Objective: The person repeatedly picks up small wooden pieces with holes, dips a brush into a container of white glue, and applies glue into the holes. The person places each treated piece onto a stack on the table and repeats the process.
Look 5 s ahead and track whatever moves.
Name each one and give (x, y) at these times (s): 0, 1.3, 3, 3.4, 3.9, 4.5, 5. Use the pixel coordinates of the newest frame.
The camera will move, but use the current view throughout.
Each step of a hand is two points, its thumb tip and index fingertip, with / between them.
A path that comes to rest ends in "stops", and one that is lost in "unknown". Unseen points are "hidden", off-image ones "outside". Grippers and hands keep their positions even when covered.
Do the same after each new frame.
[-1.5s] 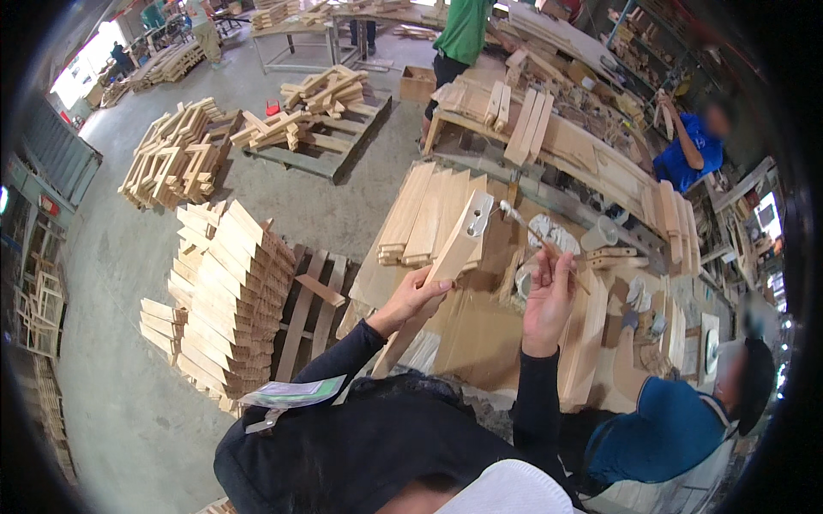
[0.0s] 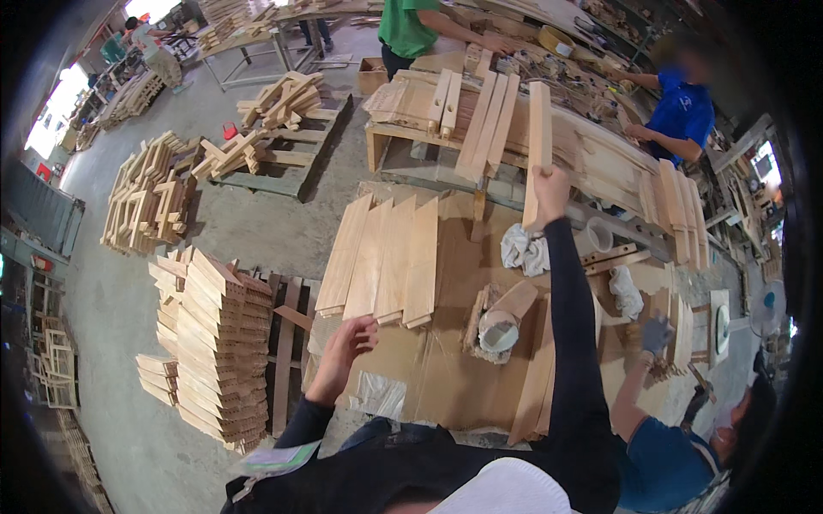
thin glue brush: hidden (526, 360) (515, 351) (525, 347) (496, 397) (479, 384) (463, 416)
angled wooden piece with holes: (343, 254) (343, 239) (291, 351) (333, 398) (378, 421) stops
left hand: (351, 322)/(371, 322) (347, 271)/(322, 258) (256, 337)/(306, 321) (343, 397)/(353, 362) (386, 434)/(395, 399) (390, 443)/(399, 408) (388, 442)/(399, 407)
right hand: (535, 168)/(541, 172) (535, 358)/(526, 350) (522, 353)/(516, 349) (534, 351)/(527, 345) (528, 401)/(515, 399) (502, 390)/(498, 385) (481, 419)/(483, 416)

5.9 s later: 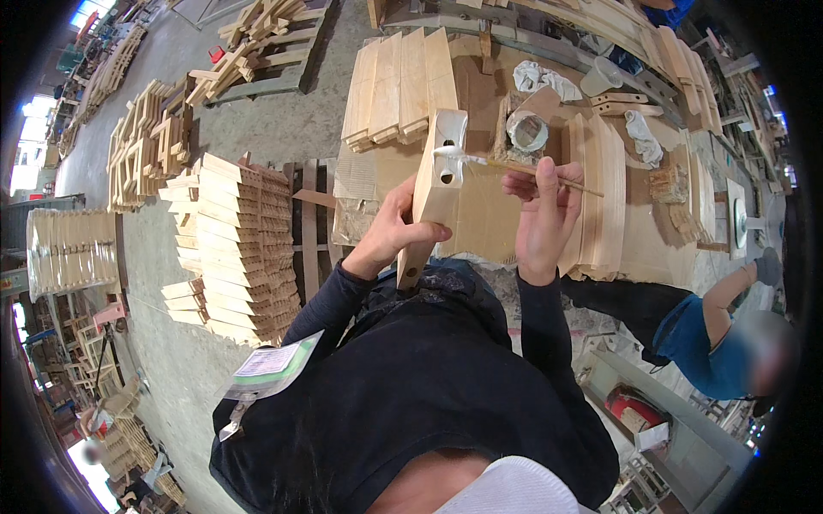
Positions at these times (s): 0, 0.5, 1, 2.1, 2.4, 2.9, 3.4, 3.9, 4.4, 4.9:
thin glue brush: (525, 171) (533, 142) (556, 146) (504, 94) (504, 86) (485, 152) (439, 199) (463, 193) (490, 137) (490, 162)
angled wooden piece with holes: (432, 197) (437, 198) (429, 193) (424, 184) (422, 183) (415, 183) (410, 186) (405, 186) (413, 189) (411, 188)
left hand: (445, 234)/(448, 192) (448, 241)/(453, 200) (442, 221)/(445, 177) (444, 211)/(442, 166) (444, 215)/(440, 164) (433, 213)/(430, 166) (430, 214)/(425, 168) (423, 209)/(422, 173) (433, 223)/(432, 181) (428, 222)/(429, 179)
right hand: (550, 163)/(547, 174) (557, 137)/(551, 148) (564, 133)/(572, 134) (472, 91)/(493, 99) (474, 81)/(493, 90) (487, 165)/(517, 160) (436, 210)/(451, 217) (468, 217)/(483, 223) (498, 139)/(509, 140) (505, 161)/(516, 164)

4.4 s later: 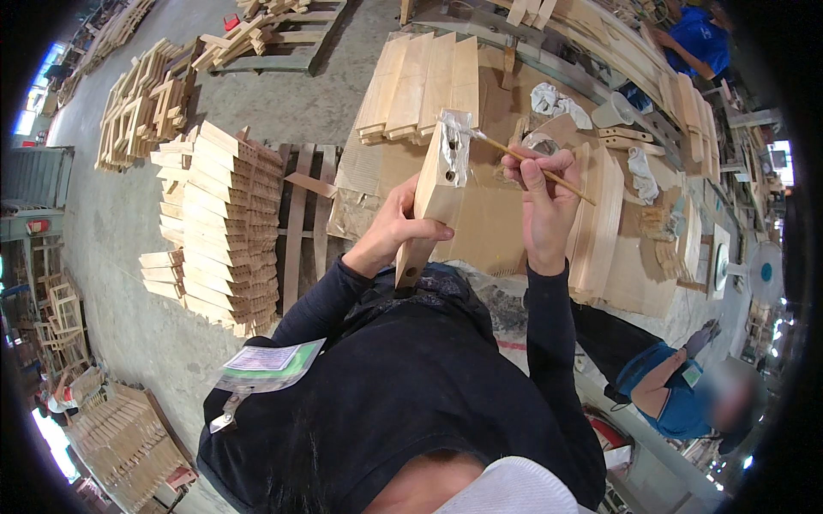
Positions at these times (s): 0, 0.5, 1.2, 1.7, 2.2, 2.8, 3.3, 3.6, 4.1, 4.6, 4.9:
thin glue brush: (521, 159) (516, 183) (521, 152) (532, 148) (517, 185) (555, 154) (531, 175) (544, 166) (562, 153) (577, 143) (563, 222)
angled wooden piece with holes: (433, 197) (431, 195) (431, 194) (433, 193) (431, 192) (426, 185) (465, 93) (533, 19) outside stops
left hand: (449, 235)/(453, 191) (444, 233)/(450, 189) (444, 235)/(451, 186) (445, 235)/(455, 184) (442, 232)/(451, 180) (438, 214)/(445, 178) (445, 78)/(460, 78) (453, 123)/(468, 123) (377, 172)/(388, 168) (392, 120)/(364, 102) (415, 117)/(389, 107)
right hand: (529, 163)/(538, 165) (531, 185)/(540, 190) (541, 149)/(543, 163) (549, 149)/(549, 156) (535, 182)/(538, 184) (576, 181)/(547, 175) (485, 187)/(507, 152) (547, 58)/(561, 51) outside (550, 143)/(558, 121) (570, 195)/(575, 174)

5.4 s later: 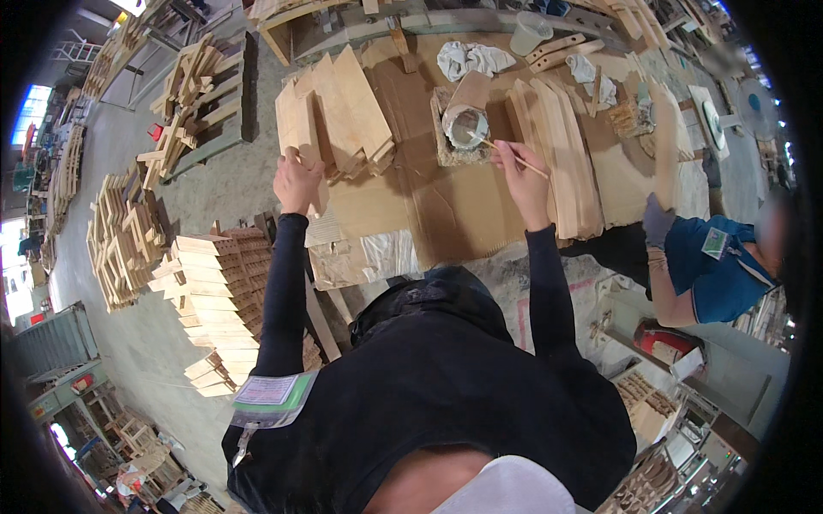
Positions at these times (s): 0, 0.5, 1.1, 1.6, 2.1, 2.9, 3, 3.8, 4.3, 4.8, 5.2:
thin glue brush: (512, 155) (505, 154) (505, 161) (506, 163) (490, 147) (444, 138) (430, 139) (420, 166) (422, 202) (420, 219) (415, 184)
angled wooden piece with holes: (300, 135) (323, 101) (346, 133) (316, 206) (313, 233) (341, 229) (340, 232) (342, 243) (343, 244) stops
left hand: (320, 165)/(296, 155) (333, 127)/(315, 97) (349, 146)/(358, 145) (300, 216)/(333, 201) (312, 238)/(331, 217) (357, 240)/(359, 206) (356, 245)/(359, 208) (362, 265)/(357, 219) (364, 268)/(362, 221) (362, 272)/(359, 223) (366, 281)/(359, 225)
right hand: (505, 146)/(498, 145) (490, 147)/(488, 148) (493, 148)/(484, 153) (503, 156)/(500, 154) (504, 154)/(502, 152) (469, 129)/(460, 129) (450, 128)/(445, 133) (435, 167)/(443, 161) (445, 195)/(456, 192) (438, 206)/(450, 211) (441, 168)/(448, 178)

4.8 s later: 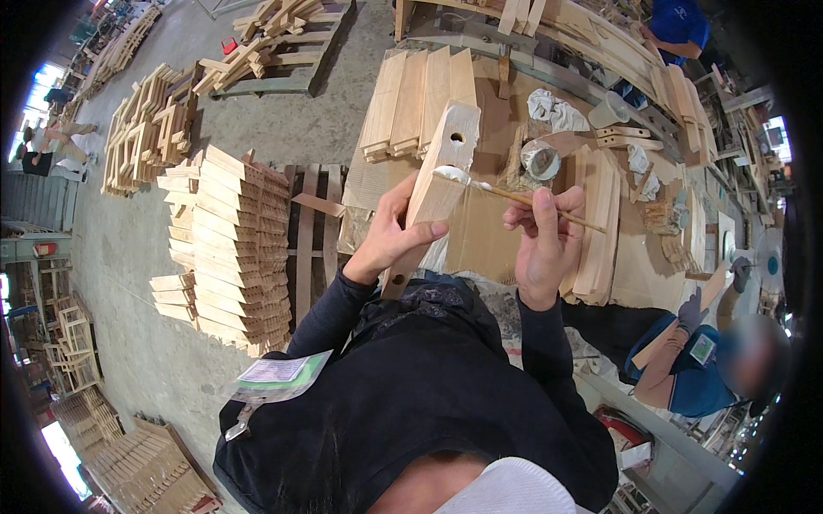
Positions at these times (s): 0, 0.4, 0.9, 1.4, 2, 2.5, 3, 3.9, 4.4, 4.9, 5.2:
thin glue brush: (521, 199) (531, 169) (536, 138) (569, 168) (550, 125) (559, 119) (565, 102) (530, 147) (430, 190) (414, 177) (458, 179)
angled wooden piece with holes: (433, 195) (437, 197) (440, 196) (429, 197) (427, 189) (428, 185) (436, 183) (414, 168) (400, 163) (394, 160) (396, 156)
left hand: (446, 226)/(448, 188) (446, 235)/(448, 188) (451, 245)/(448, 183) (446, 229)/(438, 183) (447, 219)/(432, 173) (448, 215)/(433, 167) (453, 222)/(437, 164) (441, 198)/(421, 149) (429, 186)/(403, 143) (421, 177)/(398, 139) (415, 170)/(405, 139)
right hand: (543, 193)/(546, 204) (561, 164)/(556, 177) (568, 141)/(561, 153) (550, 158)/(557, 157) (504, 126)/(519, 135) (522, 117)/(536, 120) (522, 98)/(538, 109) (546, 148)/(565, 154) (425, 199)/(446, 210) (424, 211)/(423, 216) (462, 203)/(468, 214)

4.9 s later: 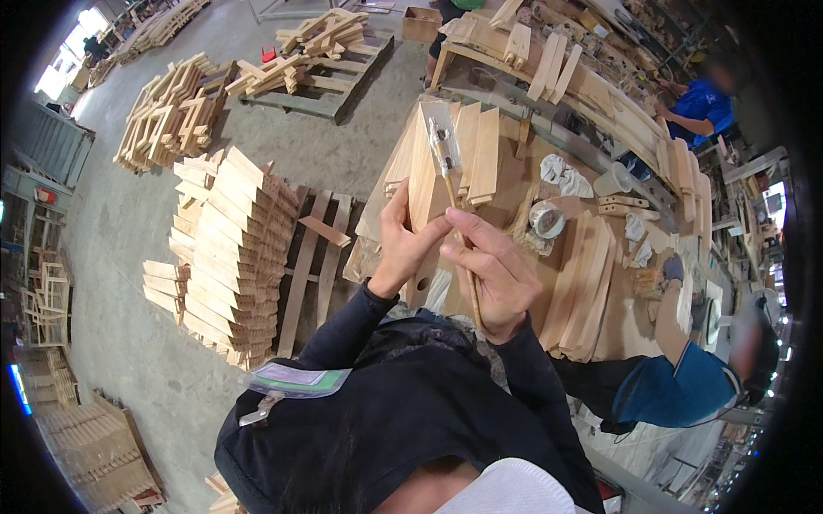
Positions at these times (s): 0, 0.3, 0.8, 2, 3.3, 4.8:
thin glue brush: (455, 212) (492, 220) (532, 194) (555, 192) (618, 309) hidden
angled wooden piece with holes: (430, 197) (431, 193) (444, 202) (439, 196) (487, 33) (487, 33)
left hand: (453, 215)/(436, 179) (448, 208)/(441, 180) (454, 230)/(456, 194) (445, 208)/(446, 185) (475, 42)/(473, 41) (379, 381)/(376, 380)
right hand: (458, 243)/(458, 246) (492, 240)/(497, 250) (552, 192)/(559, 195) (550, 193)/(561, 192) (619, 303)/(620, 302) (538, 239)/(548, 230)

